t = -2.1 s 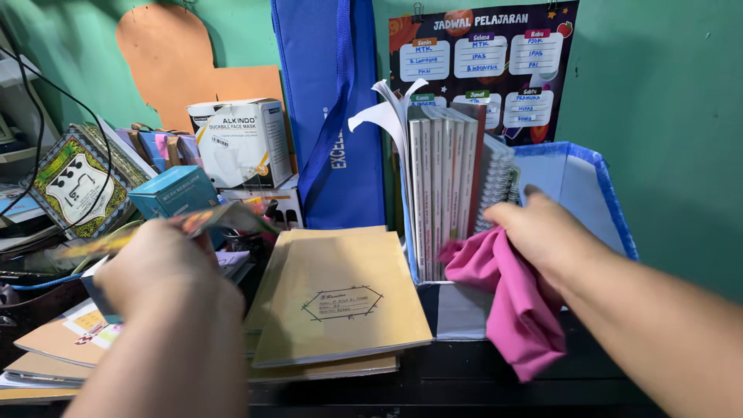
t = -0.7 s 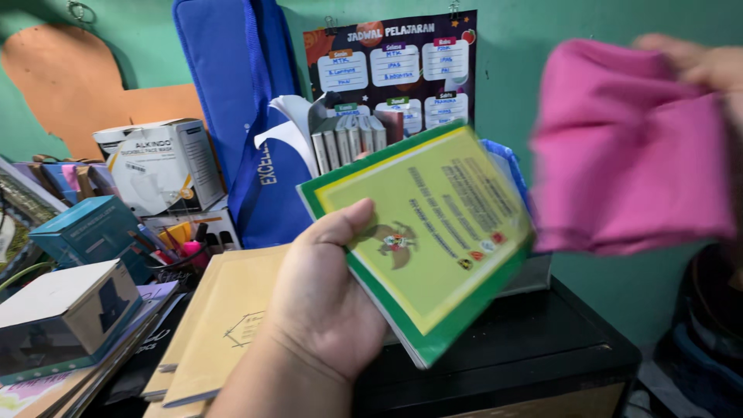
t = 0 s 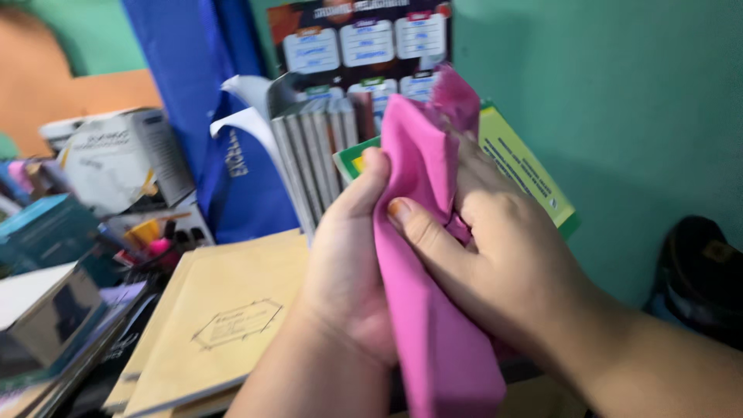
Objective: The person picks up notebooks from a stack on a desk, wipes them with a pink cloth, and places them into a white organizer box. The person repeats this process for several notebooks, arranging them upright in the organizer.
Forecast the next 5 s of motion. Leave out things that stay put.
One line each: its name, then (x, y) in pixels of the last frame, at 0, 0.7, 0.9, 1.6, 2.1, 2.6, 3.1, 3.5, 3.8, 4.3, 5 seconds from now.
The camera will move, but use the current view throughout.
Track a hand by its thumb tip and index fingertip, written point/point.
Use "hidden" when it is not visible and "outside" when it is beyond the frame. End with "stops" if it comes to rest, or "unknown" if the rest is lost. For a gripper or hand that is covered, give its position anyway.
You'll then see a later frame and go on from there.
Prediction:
pink cloth: (427, 255) (688, 332) (732, 358) (522, 250) (470, 261) (475, 281) (480, 277) (479, 275) (475, 290) (457, 313) (408, 313)
green and yellow booklet: (505, 174) (526, 266) (552, 270) (464, 97) (406, 102) (404, 138) (412, 144) (414, 145) (411, 161) stops
left hand: (379, 128)/(465, 121) (527, 207)/(508, 207) (523, 170)/(506, 166) (409, 191)/(411, 186) (414, 187)/(417, 186) (405, 179)/(408, 164) (398, 189)/(407, 173) (401, 198)/(411, 175) (341, 218)/(261, 172) (362, 251)/(311, 193) (360, 247)/(318, 195)
right hand: (463, 195)/(455, 190) (581, 236)/(565, 227) (563, 270)/(594, 282) (489, 105)/(513, 127) (438, 138)/(454, 143) (423, 193)/(441, 190) (427, 172)/(439, 162) (430, 163)/(438, 166) (426, 190)/(433, 180) (401, 214)/(432, 216) (355, 207)/(386, 209)

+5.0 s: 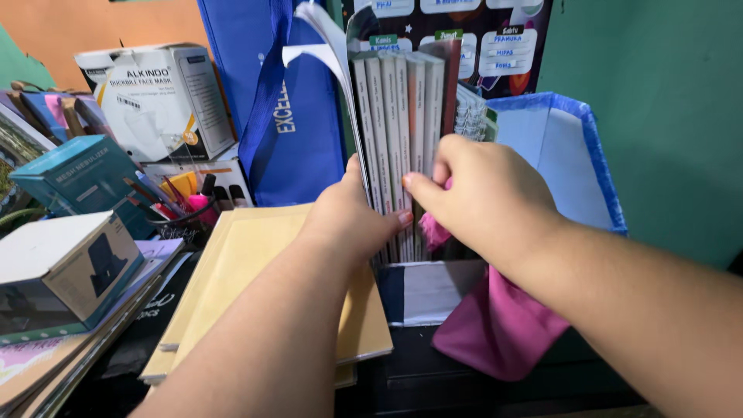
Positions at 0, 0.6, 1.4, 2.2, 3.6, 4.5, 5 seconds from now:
pink cloth: (499, 319) (481, 284) (502, 265) (513, 290) (608, 341) stops
tan notebook with hexagon label: (261, 284) (261, 284) (261, 284) (305, 290) hidden outside outside
left hand: (406, 224)/(357, 160) (410, 221)/(369, 176) (405, 218)/(372, 189) (285, 261)/(252, 237) (552, 336)/(394, 233) outside/(730, 157) (609, 231)/(576, 196)
right hand: (411, 177)/(446, 183) (424, 150)/(453, 153) (420, 100)/(433, 56) (464, 287)/(473, 261) (408, 222)/(369, 311) (726, 174)/outside outside

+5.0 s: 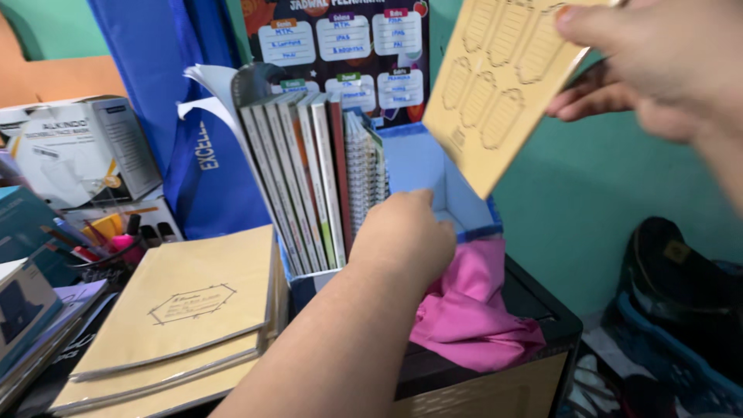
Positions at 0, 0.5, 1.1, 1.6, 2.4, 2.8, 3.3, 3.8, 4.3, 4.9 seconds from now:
tan notebook with hexagon label: (505, 75) (463, 153) (460, 162) (455, 164) (419, 184) stops
tan notebook with hexagon label: (186, 300) (186, 300) (186, 300) (186, 300) (183, 299) (162, 314) (175, 244) (156, 235) (257, 216) (517, 123)
left hand: (445, 218)/(431, 196) (409, 280)/(425, 235) (414, 276)/(423, 234) (421, 283)/(432, 235) (154, 340)/(115, 319) (110, 332)/(46, 306) (270, 286)/(180, 208) (353, 287)/(196, 159) (488, 274)/(319, 123) (692, 212)/(599, 22)
right hand: (565, 21)/(553, 39) (474, 145)/(483, 143) (456, 179)/(486, 149) (464, 189)/(509, 143) (286, 304)/(272, 297) (271, 347)/(232, 326) (198, 221)/(213, 261) (290, 180)/(271, 205) (429, 136)/(412, 194) (549, 72)/(541, 107)

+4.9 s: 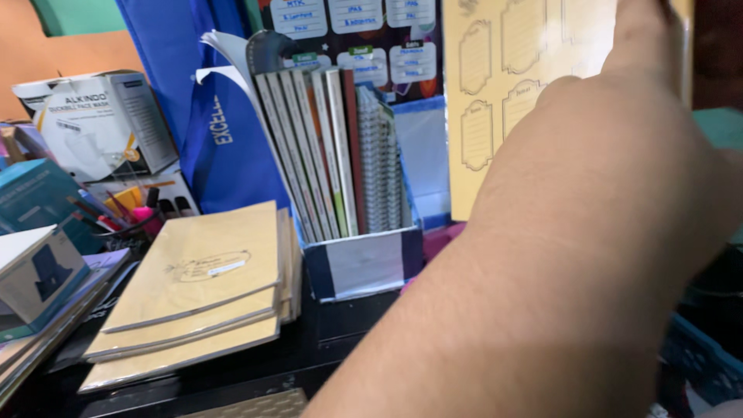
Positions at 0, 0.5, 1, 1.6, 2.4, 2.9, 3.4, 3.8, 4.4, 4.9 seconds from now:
tan notebook with hexagon label: (534, 81) (427, 111) (400, 136) stops
tan notebook with oval label: (203, 265) (203, 265) (203, 265) (203, 265) (217, 265) (206, 274) (187, 268) (120, 159) (451, 55) (447, 102)
left hand: (696, 166)/outside (407, 212)/(386, 178) (346, 253)/(337, 213) (273, 228)/(280, 205) (146, 315)/(77, 276) (132, 304)/(113, 303) (146, 304)/(149, 289) (151, 264)/(98, 222) (481, 138)/(437, 54) (472, 160)/(442, 100)
right hand: (568, 47)/(559, 84) (448, 102)/(452, 113) (406, 170)/(422, 186) (423, 169)/(427, 160) (254, 322)/(245, 291) (269, 324)/(254, 301) (263, 324)/(260, 310) (252, 263)/(239, 265) (477, 70)/(442, 99) (465, 153)/(463, 147)

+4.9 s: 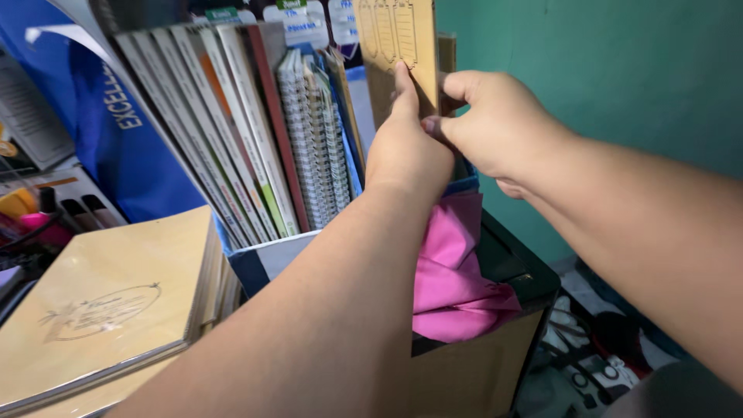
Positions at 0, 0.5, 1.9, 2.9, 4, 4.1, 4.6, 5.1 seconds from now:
tan notebook with oval label: (398, 58) (409, 91) (320, 150) stops
tan notebook with oval label: (99, 308) (99, 308) (99, 308) (164, 262) (342, 99) (395, 99) (450, 55) (394, 89)
left hand: (432, 132)/(391, 56) (439, 147)/(410, 88) (257, 144)/(265, 140) outside/(2, 302) (479, 256)/(308, 119) (590, 245)/(404, 115) (358, 192)/(348, 137) (369, 213)/(369, 151)
right hand: (423, 125)/(421, 116) (447, 139)/(428, 125) (378, 171)/(369, 171) (142, 349)/(167, 354) (308, 9)/(330, 52) (397, 4)/(402, 37) outside (389, 90)/(389, 93)

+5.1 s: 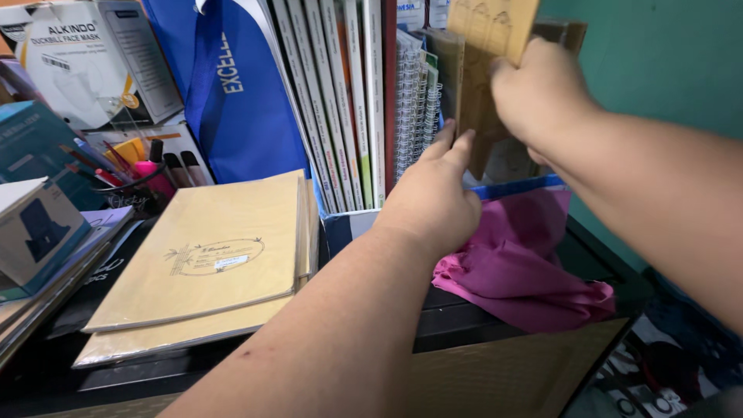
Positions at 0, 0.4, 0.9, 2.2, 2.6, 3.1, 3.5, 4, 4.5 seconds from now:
tan notebook with oval label: (490, 70) (467, 73) (455, 79) (442, 80) stops
tan notebook with oval label: (209, 252) (209, 252) (209, 252) (201, 253) (202, 240) (232, 182) (255, 181) (198, 141) (209, 102)
tan notebook with oval label: hidden hidden hidden hidden (182, 320) (182, 320) (210, 259) (139, 142) (139, 77)
left hand: (461, 191)/(468, 128) (459, 193)/(457, 126) (456, 197)/(452, 134) (141, 290)/(99, 281) (158, 252)/(163, 246) (179, 227)/(220, 189) (99, 314)/(100, 274) (49, 79)/(146, 142) (214, 69)/(142, 63)
right hand: (498, 67)/(493, 71) (466, 100)/(450, 135) (456, 112)/(438, 144) (253, 322)/(243, 280) (257, 303)/(276, 271) (274, 254)/(311, 284) (299, 247)/(329, 273) (262, 241)/(263, 217) (306, 291)/(281, 235)

